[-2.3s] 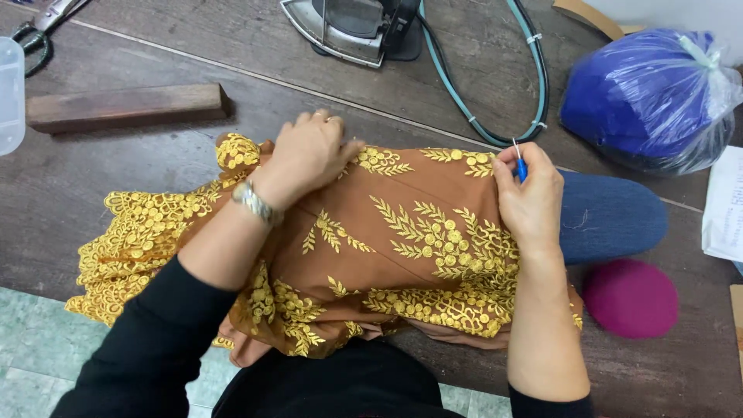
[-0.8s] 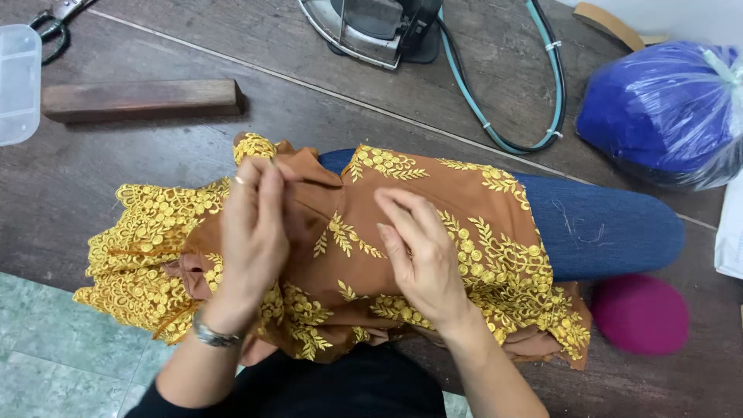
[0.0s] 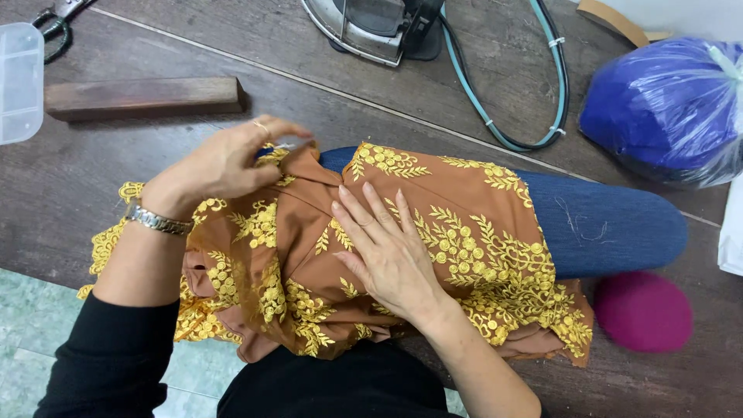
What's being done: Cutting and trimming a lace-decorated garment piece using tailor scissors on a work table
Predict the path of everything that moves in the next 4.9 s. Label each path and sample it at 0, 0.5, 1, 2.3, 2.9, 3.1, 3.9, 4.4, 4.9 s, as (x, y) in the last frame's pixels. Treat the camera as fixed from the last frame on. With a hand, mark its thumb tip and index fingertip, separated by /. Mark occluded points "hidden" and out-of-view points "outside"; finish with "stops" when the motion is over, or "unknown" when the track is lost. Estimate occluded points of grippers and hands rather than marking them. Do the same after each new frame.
blue-handled seam ripper: (267, 151) (296, 181) (310, 190) hidden hidden hidden hidden hidden hidden
tuft of loose threads: (583, 224) (583, 224) (583, 224) (583, 224) (583, 224) (583, 224) (585, 216) (614, 209) (667, 223)
left hand: (295, 168)/(293, 146) (314, 193)/(320, 163) (319, 203)/(328, 185) (349, 216)/(341, 193) (346, 214)/(339, 188) (348, 214)/(339, 186) (347, 215)/(343, 192) (348, 213)/(338, 188) (347, 213)/(338, 186)
right hand: (345, 250)/(343, 203) (335, 257)/(335, 208) (369, 229)/(373, 184) (461, 252)/(467, 206) (600, 243)/(604, 238) (571, 238)/(602, 243) (588, 221)/(590, 223) (610, 209)/(613, 217) (664, 230)/(664, 236)

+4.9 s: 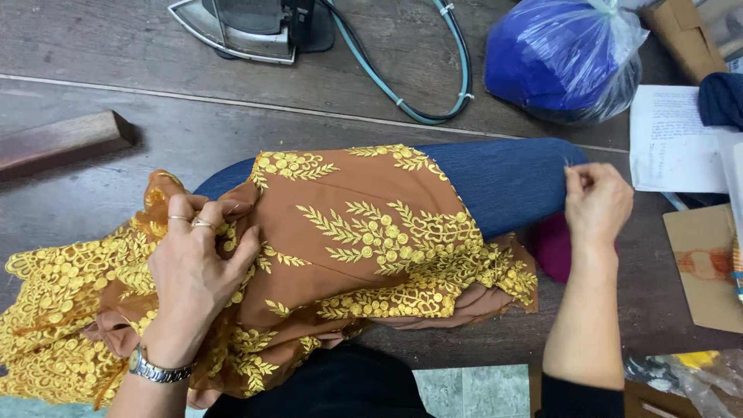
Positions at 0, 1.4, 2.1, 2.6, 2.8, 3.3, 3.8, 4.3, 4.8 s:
right hand: (569, 169)/(571, 175) (581, 167)/(582, 165) (555, 191)/(565, 205) (497, 250)/(494, 240) (498, 227)/(463, 224) (504, 219)/(482, 213) (494, 184)/(505, 188) (409, 203)/(414, 155) (408, 214)/(409, 172)

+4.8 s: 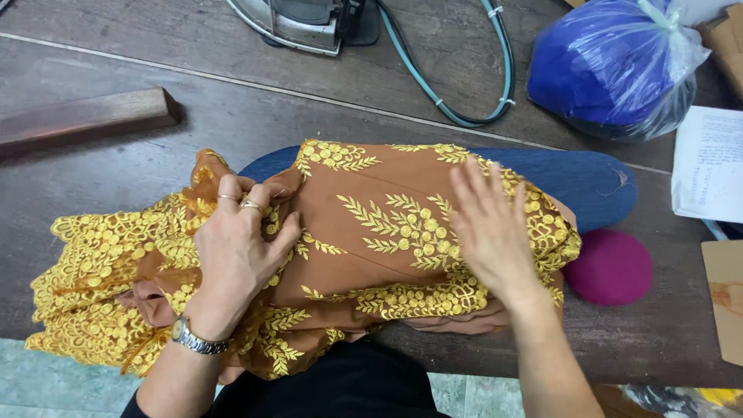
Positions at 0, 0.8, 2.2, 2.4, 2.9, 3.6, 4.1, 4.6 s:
left hand: (295, 218)/(284, 194) (294, 215)/(284, 192) (290, 207)/(282, 183) (290, 207)/(281, 184) (289, 208)/(282, 184) (273, 196)/(264, 191) stops
right hand: (448, 215)/(451, 173) (341, 211)/(328, 161) (327, 193)/(322, 135) (327, 192)/(320, 135) (329, 190)/(321, 135) (294, 248)/(287, 196) (361, 253)/(349, 204) (504, 155)/(485, 117)

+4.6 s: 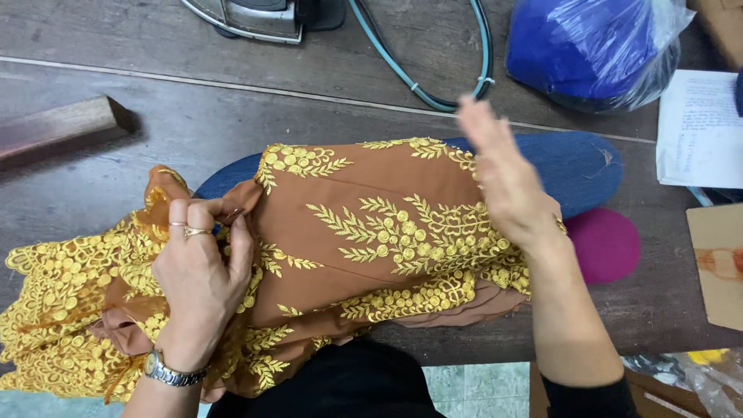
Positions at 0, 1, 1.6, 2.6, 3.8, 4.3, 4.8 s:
blue-handled seam ripper: (218, 228) hidden (166, 239) (137, 240) (425, 167) (453, 115) (447, 119)
left hand: (237, 219)/(223, 211) (239, 223)/(229, 213) (198, 219)/(182, 201) (152, 212)/(151, 200) (375, 288)/(372, 219) (342, 232)/(330, 164) (341, 232)/(330, 164)
right hand: (483, 155)/(461, 112) (444, 210)/(438, 162) (442, 211)/(438, 163) (428, 150)/(424, 126) (414, 163)/(397, 167) (433, 114)/(442, 118) (426, 117)/(434, 126)

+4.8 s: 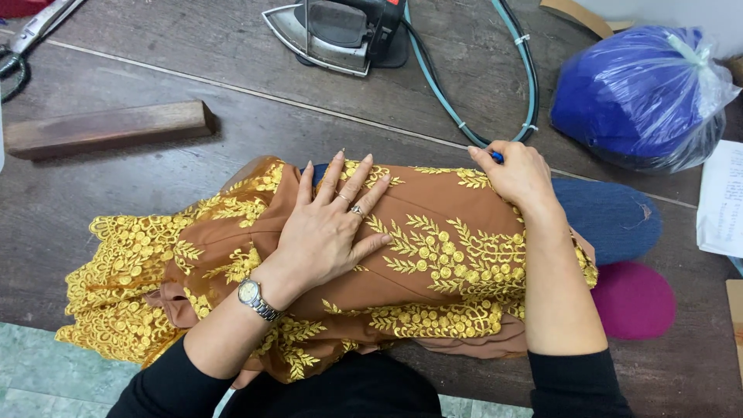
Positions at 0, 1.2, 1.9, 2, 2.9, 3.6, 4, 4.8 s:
brown garment with yellow lace: (325, 272) (322, 272) (321, 276) (322, 279) (301, 284) (296, 290) stops
blue-handled seam ripper: (495, 156) (486, 161) (480, 153) (486, 163) (414, 318) (436, 331) (425, 353) (470, 278)
left hand: (390, 241)/(389, 179) (389, 239)/(387, 178) (333, 258)/(342, 239) (327, 253)/(336, 227) (303, 238)/(315, 216) (317, 249)/(330, 236) (306, 251)/(326, 252) (299, 270)/(289, 236)
right hand: (475, 151)/(481, 161) (454, 160)/(466, 179) (440, 155)/(443, 152) (442, 159)/(447, 157) (382, 334)/(360, 322) (396, 341)/(386, 320) (392, 387)/(377, 354) (431, 277)/(432, 261)

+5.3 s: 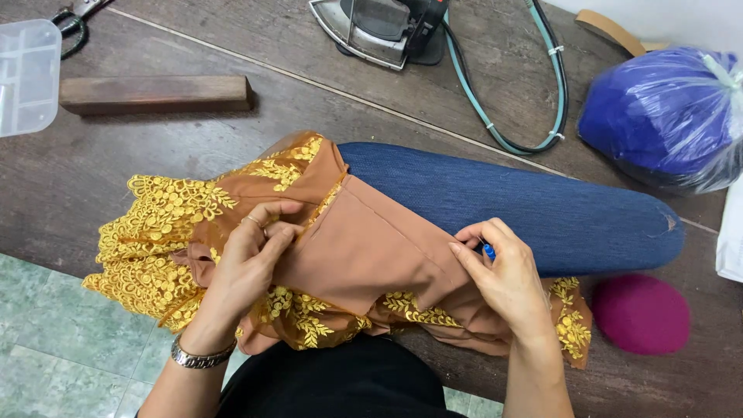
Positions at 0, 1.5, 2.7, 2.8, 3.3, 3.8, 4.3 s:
brown garment with yellow lace: (322, 259) (325, 259) (318, 267) (317, 268) (309, 288) (325, 287) (317, 287)
blue-handled seam ripper: (488, 250) (610, 315) (598, 358) (561, 356) (415, 343) (448, 344) (514, 368)
blue padded sleeve board: (497, 209) (487, 213) (475, 228) stops
left hand: (288, 230)/(297, 206) (338, 217)/(366, 169) (296, 251)/(322, 233) (301, 254)/(312, 251) (309, 273)/(314, 267) (381, 192)/(381, 195) (276, 221)/(288, 216)
right hand: (453, 247)/(455, 242) (599, 282)/(594, 280) (581, 315)/(561, 332) (536, 321)/(529, 326) (369, 334)/(379, 302) (392, 313)/(452, 286) (481, 348)/(473, 333)

